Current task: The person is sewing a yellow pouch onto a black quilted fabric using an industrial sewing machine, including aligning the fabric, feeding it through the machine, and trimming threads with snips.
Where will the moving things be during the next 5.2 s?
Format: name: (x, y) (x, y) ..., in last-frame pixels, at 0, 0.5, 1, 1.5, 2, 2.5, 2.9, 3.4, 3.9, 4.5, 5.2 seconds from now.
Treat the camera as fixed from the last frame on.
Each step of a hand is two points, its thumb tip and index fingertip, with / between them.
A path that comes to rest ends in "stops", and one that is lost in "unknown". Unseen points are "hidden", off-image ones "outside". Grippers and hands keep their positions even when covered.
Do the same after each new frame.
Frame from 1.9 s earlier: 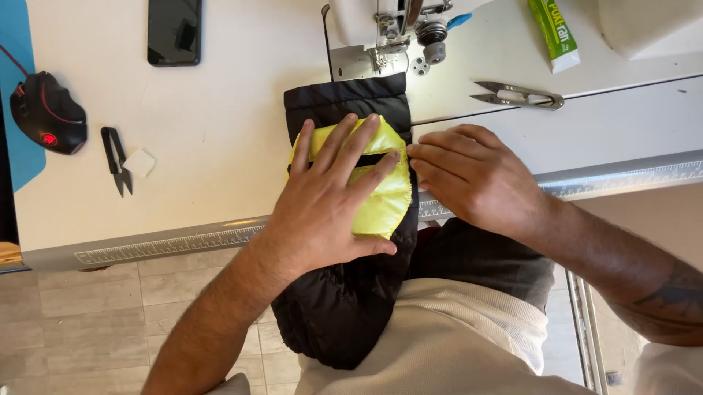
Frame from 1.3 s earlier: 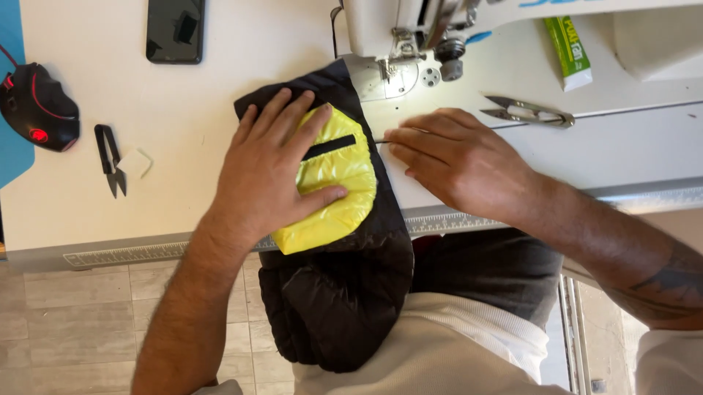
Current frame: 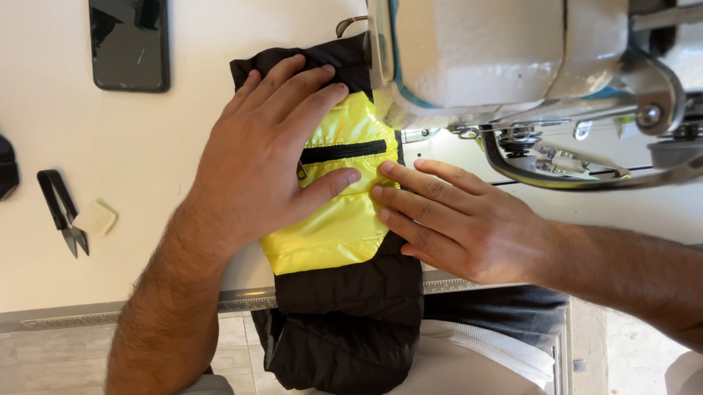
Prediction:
yellow zippered pouch: (333, 189) (345, 203) (359, 217) (356, 227) (349, 228) (339, 226) (336, 227) (339, 229) (335, 229) stops
black quilted fabric: (343, 247) (348, 252) (358, 266) (354, 278) (358, 278) (355, 273) (351, 270) (348, 271) (337, 270) (332, 266) (334, 264)
left hand: (358, 172)/(341, 91) (365, 173)/(339, 122) (371, 177)/(336, 143) (367, 183)/(333, 151) (391, 170)/(395, 138) (398, 174)/(398, 173) (393, 161)/(387, 156) (394, 159)/(380, 166) (396, 162)/(380, 168) (391, 160)/(381, 166) (390, 160)/(379, 169)
right hand: (395, 247)/(381, 213) (419, 199)/(419, 176) (415, 191)/(422, 177) (392, 184)/(411, 189) (395, 187)/(409, 192) (394, 187)/(407, 190) (393, 192)/(408, 189) (416, 181)/(413, 188) (398, 192)/(395, 196) (399, 215)/(399, 212) (404, 203)/(400, 203)

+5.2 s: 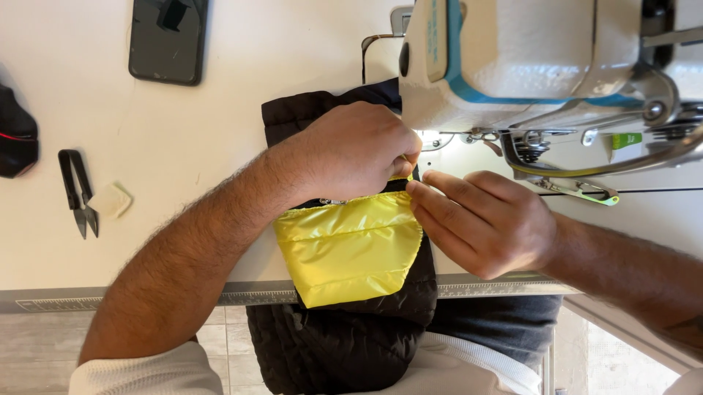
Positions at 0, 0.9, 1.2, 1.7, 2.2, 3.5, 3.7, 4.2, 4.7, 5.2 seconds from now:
left hand: (405, 165)/(393, 174) (391, 162)/(383, 178) (398, 161)/(383, 173) (390, 162)/(377, 173) (400, 165)/(394, 168) (397, 161)/(388, 170) (397, 161)/(388, 169) (384, 155)/(375, 167) (390, 162)/(381, 162) (387, 164)/(381, 161)
right hand: (421, 202)/(417, 202) (441, 193)/(425, 202) (433, 196)/(417, 200) (421, 209)/(414, 203) (424, 203)/(412, 200) (436, 200)/(426, 199) (429, 207)/(417, 200) (435, 201)/(420, 201) (427, 202)/(422, 202) (423, 203)/(419, 200)

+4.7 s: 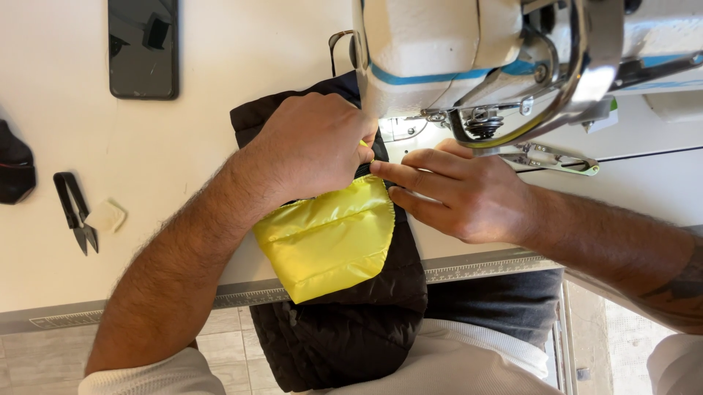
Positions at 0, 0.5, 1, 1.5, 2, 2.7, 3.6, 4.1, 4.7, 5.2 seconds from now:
yellow zippered pouch: (323, 214) (323, 214) (326, 212) (321, 210) (322, 204) (335, 173) (336, 168) (347, 165) (349, 160) (350, 159)
black quilted fabric: (335, 252) (335, 252) (338, 251) (336, 251) (337, 246) (352, 237) (352, 236) (356, 236) (355, 231) (356, 228)
left hand: (365, 154)/(357, 155) (363, 156)/(357, 154) (369, 154)/(361, 147) (359, 151)/(365, 134) (361, 143)/(369, 132) (356, 92)/(355, 85) (363, 92)/(364, 77) (380, 92)/(384, 70) (393, 86)/(401, 56) (399, 87)/(408, 51)
right hand: (400, 189)/(395, 189) (396, 191)/(392, 188) (395, 186)/(392, 185) (394, 188)/(392, 184) (395, 193)/(393, 186) (424, 171)/(404, 154) (427, 170)/(402, 146) (432, 160)/(416, 144) (431, 166)/(415, 140) (435, 164)/(413, 138)

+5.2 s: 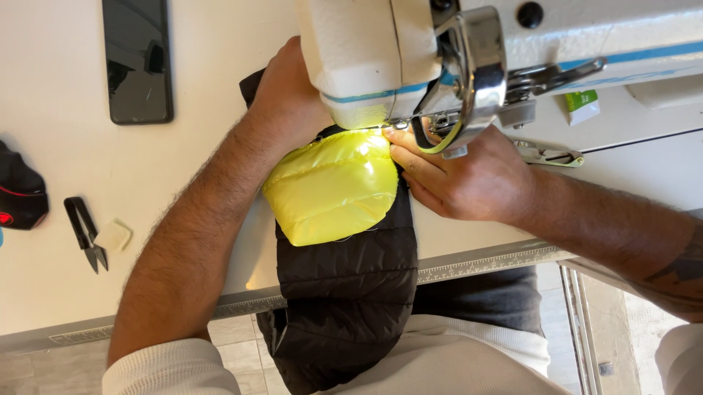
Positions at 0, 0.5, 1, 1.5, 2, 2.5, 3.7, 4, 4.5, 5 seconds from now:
yellow zippered pouch: (331, 167) (331, 164) (327, 165) (311, 158) (309, 159) (311, 160) (316, 165) (320, 168) (325, 159) (310, 180)
black quilted fabric: (341, 233) (338, 233) (346, 253) (332, 238) (326, 232) (328, 235) (326, 253) (328, 258) (321, 256) (314, 275)
left hand: (373, 95)/(378, 60) (316, 156)/(318, 133) (361, 192)/(364, 205) (353, 194)/(359, 199) (354, 201)/(359, 198) (351, 202)/(360, 197) (332, 302)/(317, 281) (258, 230)/(247, 191) (288, 179)/(240, 127) (272, 177)/(228, 127)
right hand: (412, 166)/(388, 143) (411, 159)/(418, 152) (422, 142)/(434, 160) (392, 136)/(387, 146) (411, 130)/(406, 157) (385, 143)/(389, 159) (400, 223)/(400, 206) (395, 220)/(402, 215) (396, 220)/(397, 208) (355, 282)/(368, 268)

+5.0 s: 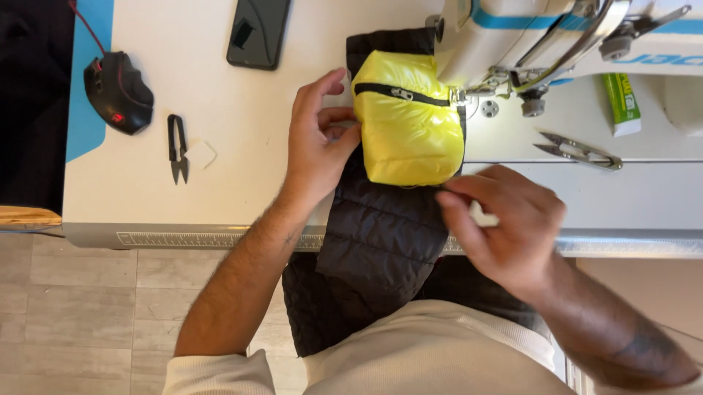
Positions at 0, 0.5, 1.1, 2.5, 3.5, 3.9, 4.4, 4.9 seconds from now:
yellow zippered pouch: (409, 118) (398, 133) (399, 137) (413, 120) (419, 114) (415, 113) (407, 106) (406, 104)
black quilted fabric: (390, 201) (392, 203) (387, 206) (399, 193) (410, 181) (410, 173) (405, 164) (404, 164)
left hand: (361, 124)/(343, 72) (354, 137)/(342, 91) (343, 147)/(358, 127) (356, 133)/(365, 97) (458, 162)/(450, 122) (454, 150)/(454, 111) (448, 143)/(447, 108) (448, 149)/(446, 123)
right hand: (441, 193)/(450, 188) (350, 87)/(363, 79) (358, 84)/(355, 66) (473, 172)/(483, 150) (485, 134)/(468, 128) (483, 134)/(477, 126) (471, 107)/(476, 128) (469, 111)/(475, 129)

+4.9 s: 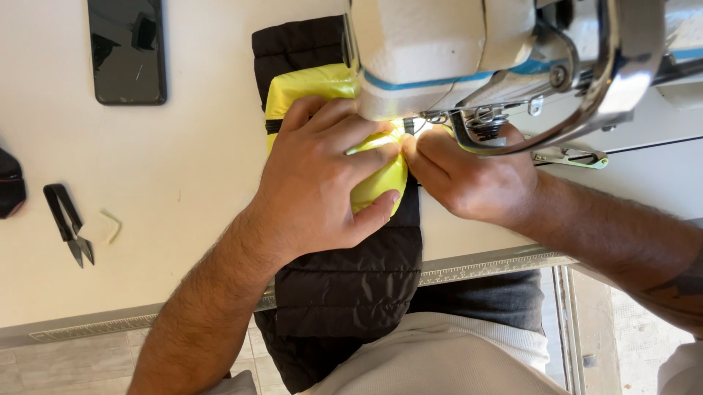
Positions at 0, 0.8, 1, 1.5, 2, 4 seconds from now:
yellow zippered pouch: (336, 138) (350, 147) (353, 146) (366, 145) (364, 141) (350, 146)
black quilted fabric: (346, 217) (360, 226) (368, 233) (383, 231) (383, 226) (365, 227)
silver metal thread snips: (566, 157) (572, 144) (582, 150) (581, 157) (579, 171) hidden
left hand: (398, 193)/(393, 154) (389, 212)/(412, 187) (405, 212)/(411, 199) (420, 184)/(410, 200) (420, 178)/(402, 196) (415, 190)/(405, 200)
right hand: (419, 138)/(430, 155) (520, 159)/(544, 131) (547, 148)/(561, 126) (569, 158)/(586, 140) (567, 186)/(591, 153) (466, 115)/(460, 118)

